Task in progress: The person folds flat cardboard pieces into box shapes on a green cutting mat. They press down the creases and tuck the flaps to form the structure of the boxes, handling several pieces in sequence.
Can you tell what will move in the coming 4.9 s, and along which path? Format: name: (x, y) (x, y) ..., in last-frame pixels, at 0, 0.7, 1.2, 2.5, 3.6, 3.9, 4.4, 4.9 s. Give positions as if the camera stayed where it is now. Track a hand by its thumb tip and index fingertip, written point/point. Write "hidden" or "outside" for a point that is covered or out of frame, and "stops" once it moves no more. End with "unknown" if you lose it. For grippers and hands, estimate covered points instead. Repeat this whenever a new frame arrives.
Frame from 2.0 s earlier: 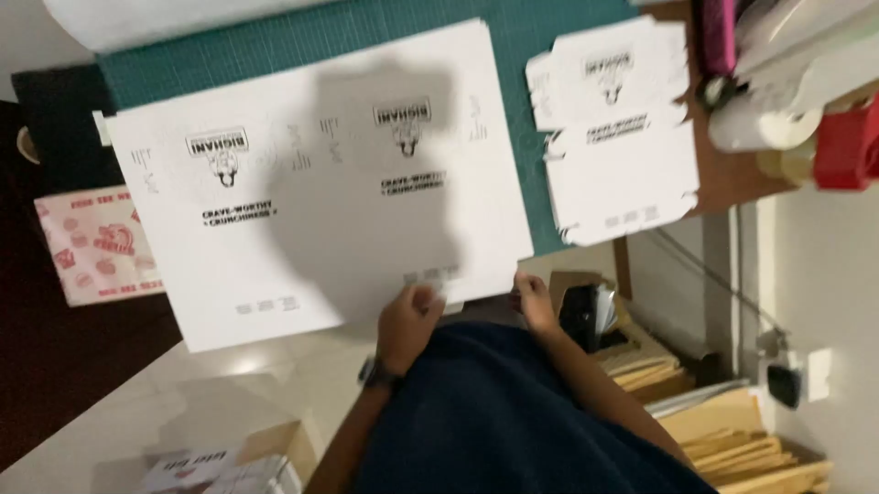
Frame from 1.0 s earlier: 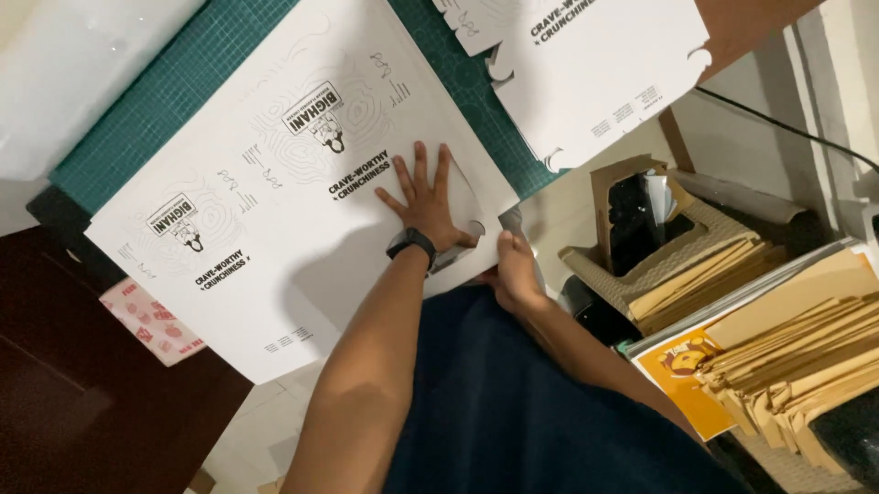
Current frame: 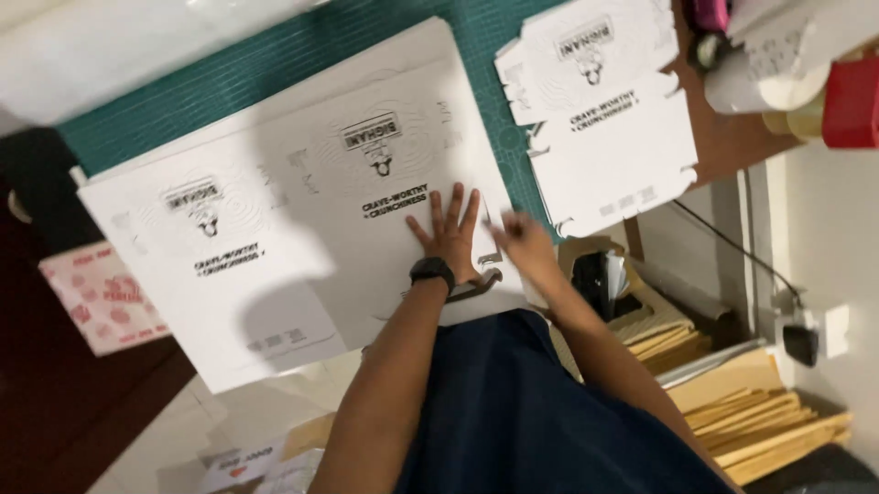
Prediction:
large white printed cardboard sheet: (295, 224) (306, 232) (302, 230) (309, 233) (309, 239) (307, 243) (305, 238) (300, 232)
left hand: (478, 284)/(474, 191) (450, 133)/(355, 99) (453, 132)/(348, 103) (439, 129)/(349, 106) (447, 151)/(356, 145) (445, 149)/(352, 145) (477, 206)/(396, 148) (462, 193)/(398, 147)
right hand: (486, 228)/(500, 227) (471, 140)/(473, 134) (453, 125)/(465, 126) (449, 127)/(466, 103) (467, 164)/(478, 149) (468, 170)/(474, 152) (472, 181)/(480, 168) (472, 187)/(480, 179)

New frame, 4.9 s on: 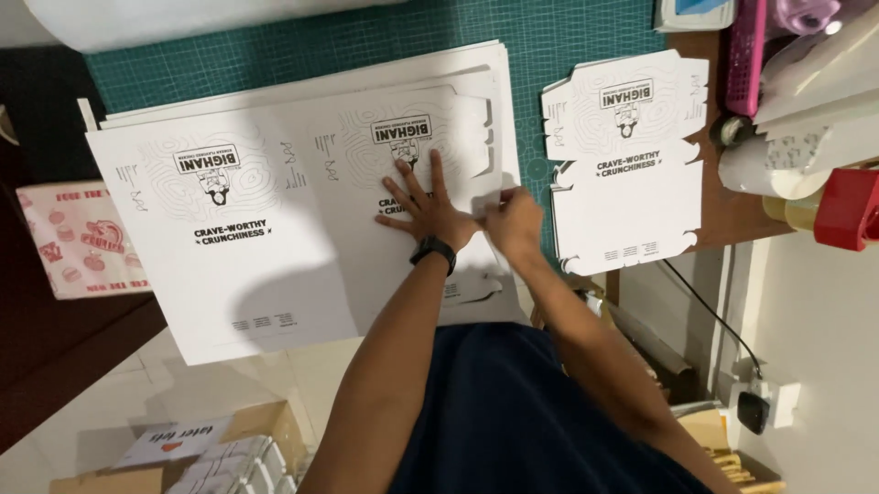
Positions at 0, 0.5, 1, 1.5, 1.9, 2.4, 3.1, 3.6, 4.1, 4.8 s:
large white printed cardboard sheet: (313, 217) (317, 214) (316, 211) (318, 217) (314, 215) (316, 204) (290, 227) (300, 208) (303, 218) (312, 207)
left hand: (481, 210)/(430, 154) (488, 219)/(432, 150) (489, 219)/(430, 150) (486, 222)/(430, 150) (474, 161)/(418, 100) (462, 177)/(424, 111) (340, 105)/(333, 59) (349, 114)/(346, 89) (330, 122)/(302, 100) (323, 124)/(301, 100)
right hand: (491, 206)/(499, 200) (510, 183)/(501, 195) (505, 188)/(495, 203) (488, 175)/(499, 178) (483, 177)/(494, 176) (482, 175)/(493, 177) (358, 272)/(359, 251) (365, 270)/(367, 265) (402, 269)/(409, 245) (488, 192)/(507, 187)

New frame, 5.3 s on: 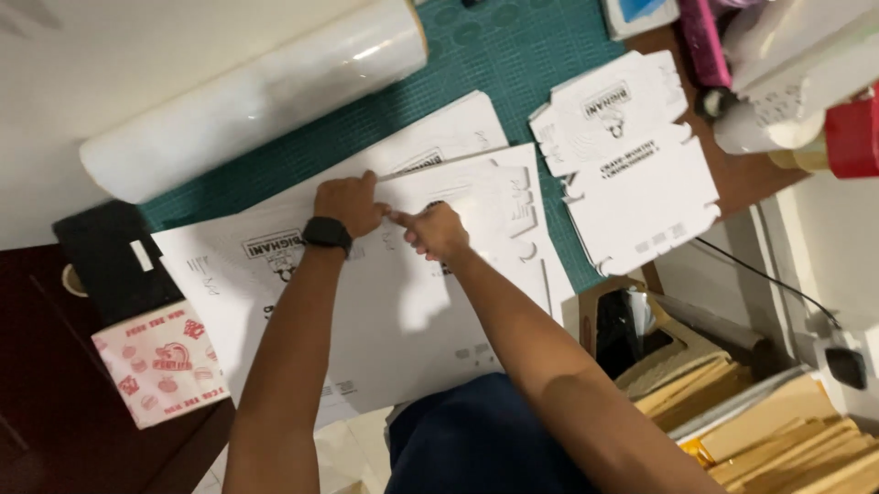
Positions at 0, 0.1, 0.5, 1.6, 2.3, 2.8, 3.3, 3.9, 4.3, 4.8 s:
large white printed cardboard sheet: (368, 291) (362, 287) (368, 295) (330, 330) (367, 290) (369, 285) (365, 303) (381, 314) (372, 319) (403, 305)
white die-cut cardboard box blank: hidden hidden hidden (458, 251) (458, 263) (459, 262) (466, 261) (469, 270) stops
left hand: (385, 202)/(368, 188) (385, 202)/(370, 192) (382, 237)/(380, 229) (358, 287)/(364, 290) (323, 240)/(279, 208) (234, 337)/(221, 344) (222, 376)/(210, 377) (261, 386)/(257, 417) (233, 382)/(210, 376) (363, 440)/(342, 456)
right hand: (393, 219)/(408, 242) (394, 215)/(408, 235) (400, 214)/(408, 232) (406, 287)/(425, 298) (398, 309)/(422, 323) (396, 310)/(424, 325) (399, 311)/(426, 323) (403, 316)/(431, 329) (403, 321)/(427, 331) (420, 313)/(431, 331)

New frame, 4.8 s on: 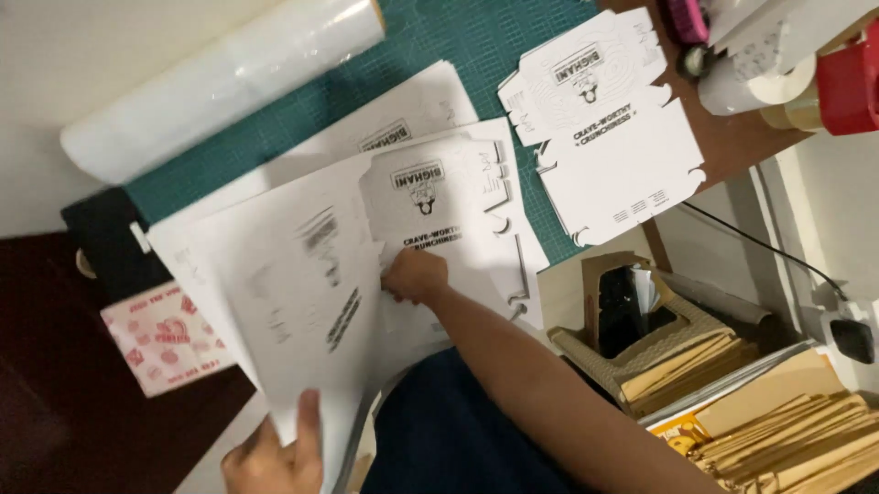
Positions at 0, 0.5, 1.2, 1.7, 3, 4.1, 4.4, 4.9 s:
large white printed cardboard sheet: (364, 274) (353, 289) (352, 298) (347, 288) (345, 286) (340, 288) (339, 292) (335, 280)
white die-cut cardboard box blank: (437, 240) (439, 240) (440, 239) (438, 242) (437, 244) (425, 250) stops
left hand: (315, 399)/(298, 415) (260, 401)/(252, 422) (256, 439)/(240, 456) (215, 368)/(213, 390) (369, 380)/(385, 401) (412, 340)/(396, 336) (410, 349)/(389, 341) (414, 352)/(384, 383)
right hand: (388, 284)/(397, 300) (377, 264)/(390, 288) (384, 259)/(391, 279) (394, 339)/(414, 343) (396, 338)/(417, 346) (405, 351)/(425, 347) (400, 352)/(421, 348) (397, 360)/(423, 342)

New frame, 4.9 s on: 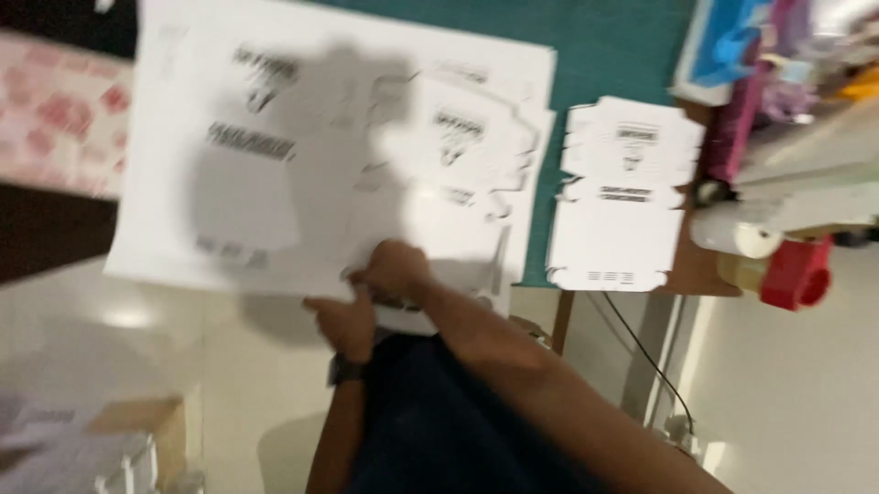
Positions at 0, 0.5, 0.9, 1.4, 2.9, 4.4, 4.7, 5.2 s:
large white printed cardboard sheet: (330, 165) (336, 169) (327, 168) (339, 171) (389, 179) (377, 160) (382, 164) (386, 168)
white die-cut cardboard box blank: (439, 196) (442, 190) (443, 187) (440, 187) (477, 200) (739, 285) (654, 210) (620, 199)
left hand: (360, 284)/(304, 299) (285, 259)/(295, 270) (309, 275)/(317, 322) (277, 265)/(281, 293) (473, 331)/(481, 309) (472, 321)/(479, 293) stops
right hand: (347, 279)/(377, 279) (356, 276)/(386, 271) (361, 270)/(384, 282) (356, 264)/(379, 266) (527, 302)/(539, 295) (828, 355)/(834, 305) (691, 286)/(694, 271) (653, 271)/(654, 265)

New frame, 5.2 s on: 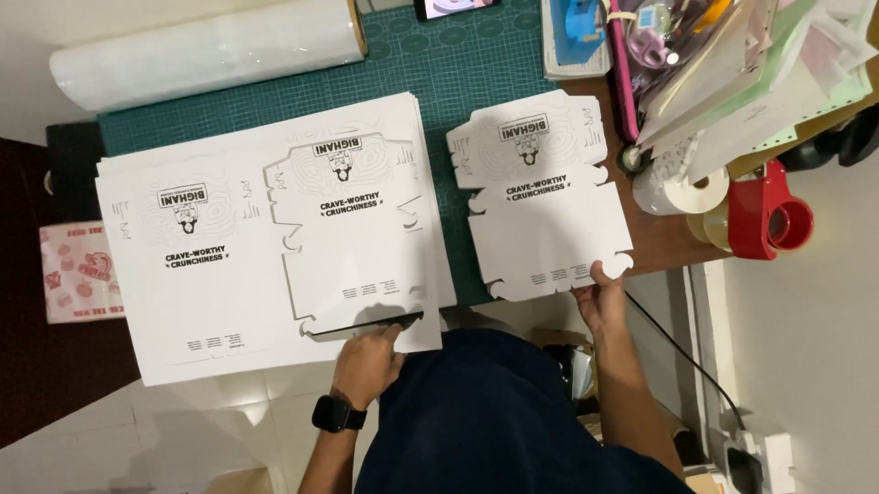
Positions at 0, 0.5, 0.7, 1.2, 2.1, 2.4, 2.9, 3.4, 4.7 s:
large white printed cardboard sheet: (268, 247) (268, 245) (271, 246) (272, 243) (275, 225) (276, 225) (271, 236) (275, 242) (290, 250)
left hand: (398, 355)/(399, 328) (398, 350)/(399, 325) (413, 332)/(413, 307) (430, 317)/(424, 301) (421, 296)/(421, 285) (418, 297)/(422, 285) (426, 320)/(425, 290) (418, 317)/(409, 291) (271, 341)/(272, 341)
right hand: (596, 257)/(604, 250) (594, 252)/(595, 251) (595, 258)/(599, 262) (593, 260)/(631, 260) (596, 259)/(620, 252) (597, 258)/(619, 255) (598, 257)/(619, 257) (605, 263)/(622, 256) (559, 243)/(552, 221)

